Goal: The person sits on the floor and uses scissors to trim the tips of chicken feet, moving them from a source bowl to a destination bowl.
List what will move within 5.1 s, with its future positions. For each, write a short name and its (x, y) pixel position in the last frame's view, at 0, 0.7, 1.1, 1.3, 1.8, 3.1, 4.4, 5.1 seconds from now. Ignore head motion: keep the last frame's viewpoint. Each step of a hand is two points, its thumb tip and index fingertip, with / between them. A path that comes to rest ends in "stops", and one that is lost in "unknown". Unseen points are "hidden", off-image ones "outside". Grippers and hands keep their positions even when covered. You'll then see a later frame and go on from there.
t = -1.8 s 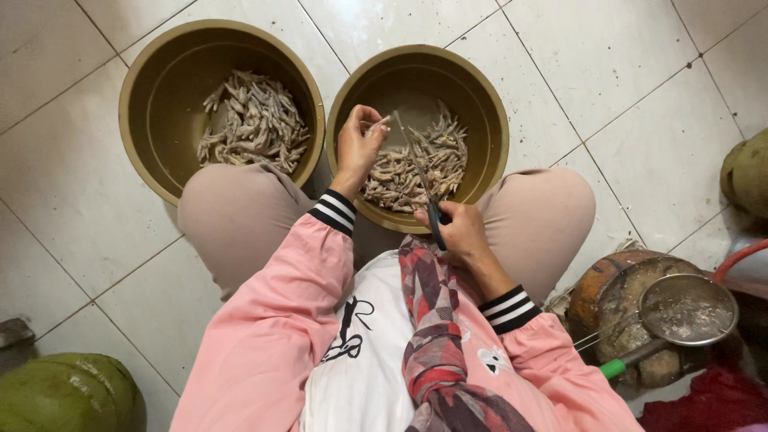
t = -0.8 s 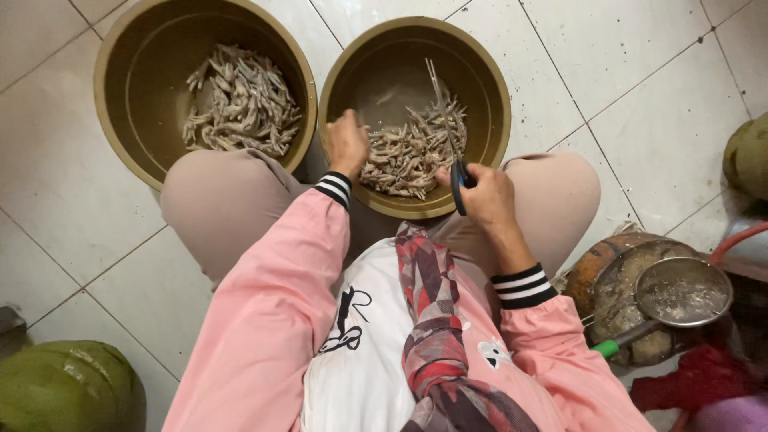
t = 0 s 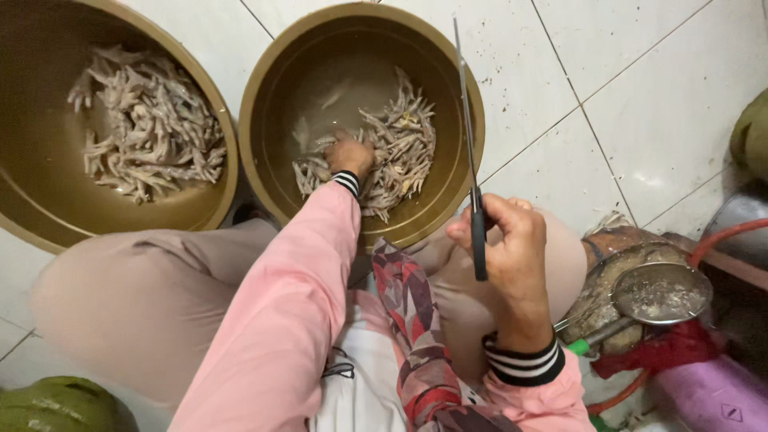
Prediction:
scissors with black and blue handles: (474, 186) (473, 208) (424, 234) (382, 266) (364, 261) (367, 253) stops
small bunch of chicken feet: hidden (367, 138) (350, 138) (353, 133) (328, 127) (291, 127) (312, 152) (329, 135)
left hand: (369, 137)/(341, 138) (350, 134)/(345, 110) (329, 125)/(320, 97) (332, 110)/(329, 92) (326, 147)/(296, 93) (324, 149)/(294, 103) (347, 158)/(350, 144) (338, 147)/(340, 135)
right hand: (443, 225)/(465, 229) (441, 241)/(464, 252) (398, 269)/(437, 272) (359, 296)/(398, 296) (340, 296)/(385, 292) (347, 284)/(380, 291) (349, 270)/(376, 287) (346, 272)/(374, 287)

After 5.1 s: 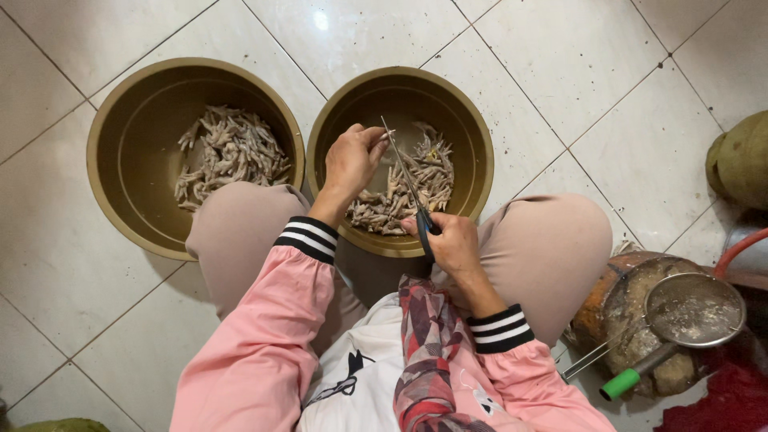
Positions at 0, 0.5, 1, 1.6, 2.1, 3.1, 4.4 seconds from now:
small bunch of chicken feet: (380, 137) (355, 138) (301, 137) (360, 129) (369, 147) (353, 135) (367, 145)
left hand: (387, 144)/(387, 138) (361, 144)/(357, 152) (304, 138)/(292, 118) (354, 128)/(338, 129) (372, 148)/(358, 126) (358, 135)/(355, 124) (368, 153)/(368, 131)

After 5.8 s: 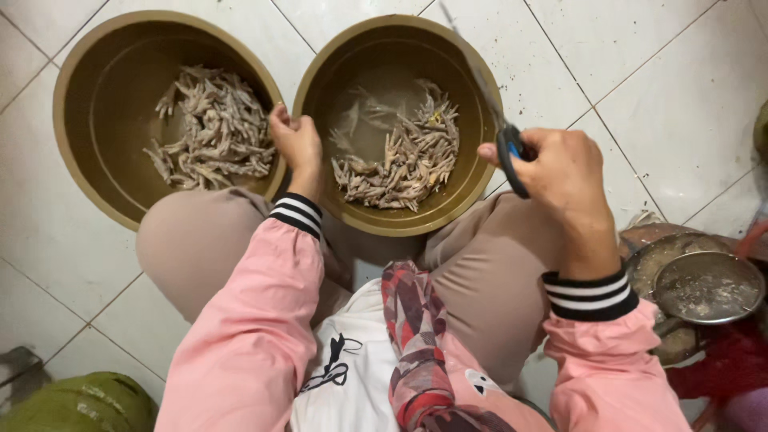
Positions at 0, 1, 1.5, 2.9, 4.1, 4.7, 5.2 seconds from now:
scissors with black and blue handles: (499, 122) (525, 111) (480, 130) (424, 186) (434, 179) (422, 181) (426, 177)
pale chicken foot: hidden (394, 126) (371, 141) (351, 125) (356, 126) (356, 120) (358, 130)
left hand: (304, 122)/(283, 107) (406, 125)/(398, 106) (378, 128)/(373, 100) (358, 102)/(352, 86) (368, 108)/(357, 93) (378, 117)/(372, 101) (378, 118)/(371, 101)
right hand: (479, 153)/(517, 175) (510, 141)/(541, 165) (461, 154)/(496, 181) (410, 215)/(444, 223) (423, 204)/(454, 215) (409, 203)/(437, 216) (413, 199)/(440, 218)

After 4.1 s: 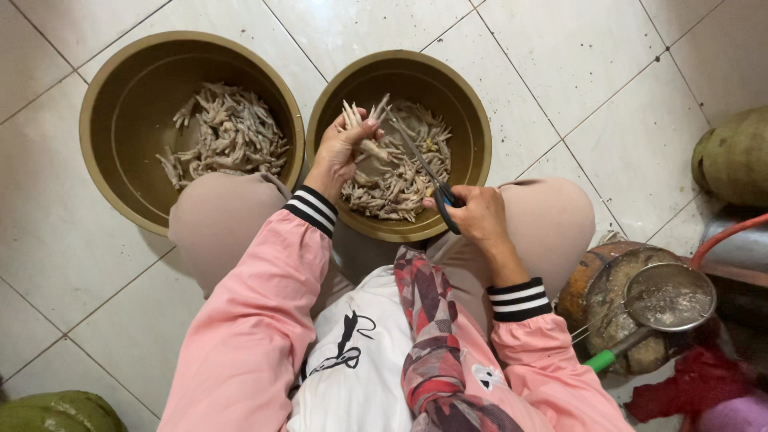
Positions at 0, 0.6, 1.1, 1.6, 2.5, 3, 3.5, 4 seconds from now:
scissors with black and blue handles: (436, 182) (425, 184) (428, 181) (425, 181) stops
left hand: (377, 123)/(366, 111) (386, 130)/(380, 118) (387, 130)/(379, 118) (382, 125)/(385, 126) (378, 120)/(375, 119) (384, 129)/(380, 126) (376, 124)/(364, 114) (374, 122)/(361, 114)
right hand: (427, 203)/(452, 215) (414, 202)/(438, 216) (417, 199)/(439, 218) (413, 202)/(438, 218) (411, 208)/(438, 223) (411, 205)/(435, 224) (407, 212)/(437, 223) (415, 206)/(440, 221)

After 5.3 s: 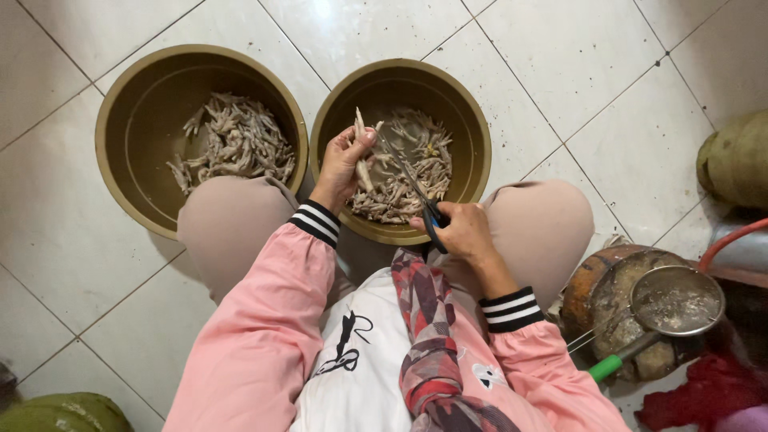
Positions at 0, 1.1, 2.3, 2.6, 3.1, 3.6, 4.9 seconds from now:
pale chicken foot: (361, 156) (381, 142) (350, 161) (355, 150) (369, 124) (388, 137) (243, 145)
left hand: (374, 133)/(373, 130) (388, 147)/(390, 133) (347, 142)/(356, 140) (356, 139)/(340, 116) (373, 135)/(361, 116) (389, 149)/(385, 134) (346, 116)/(346, 113)

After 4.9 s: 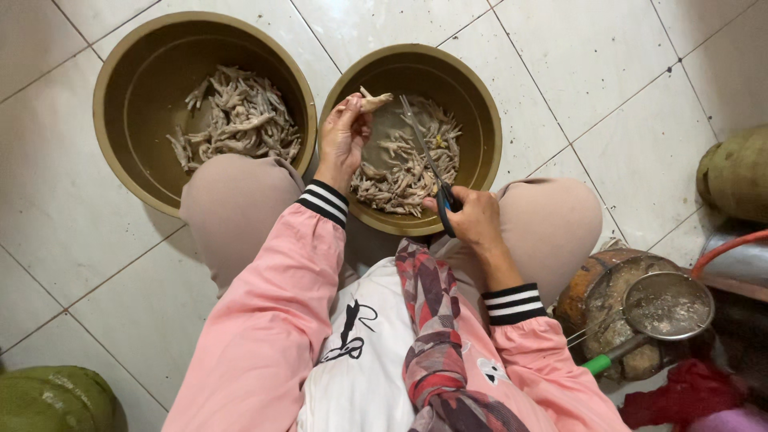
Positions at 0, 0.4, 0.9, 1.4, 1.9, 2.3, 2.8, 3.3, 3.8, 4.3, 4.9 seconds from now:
scissors with black and blue handles: (438, 179) (432, 183) (430, 187) (431, 186) (431, 188) (431, 187) (437, 183) (431, 185) (429, 190) (450, 185) (502, 110)
pale chicken foot: (372, 103) (371, 123) (377, 119) (376, 122) (375, 122) (380, 124) (384, 126) (391, 127) (391, 140) hidden hidden
left hand: (358, 100)/(358, 96) (379, 120)/(348, 91) (391, 128)/(355, 87) (394, 120)/(390, 125) (388, 120)/(381, 117) (385, 121)/(389, 124) (392, 129)/(397, 122) (394, 136)/(392, 121) (395, 151)/(397, 141) (376, 144)/(378, 141) (371, 156)/(363, 160)
right hand: (422, 201)/(450, 213) (420, 205)/(449, 216) (420, 207)/(446, 219) (418, 206)/(445, 217) (417, 208)/(446, 220) (418, 207)/(446, 219) (425, 201)/(449, 217) (418, 205)/(447, 219) (422, 206)/(446, 222) (438, 203)/(466, 217) (484, 133)/(514, 153)

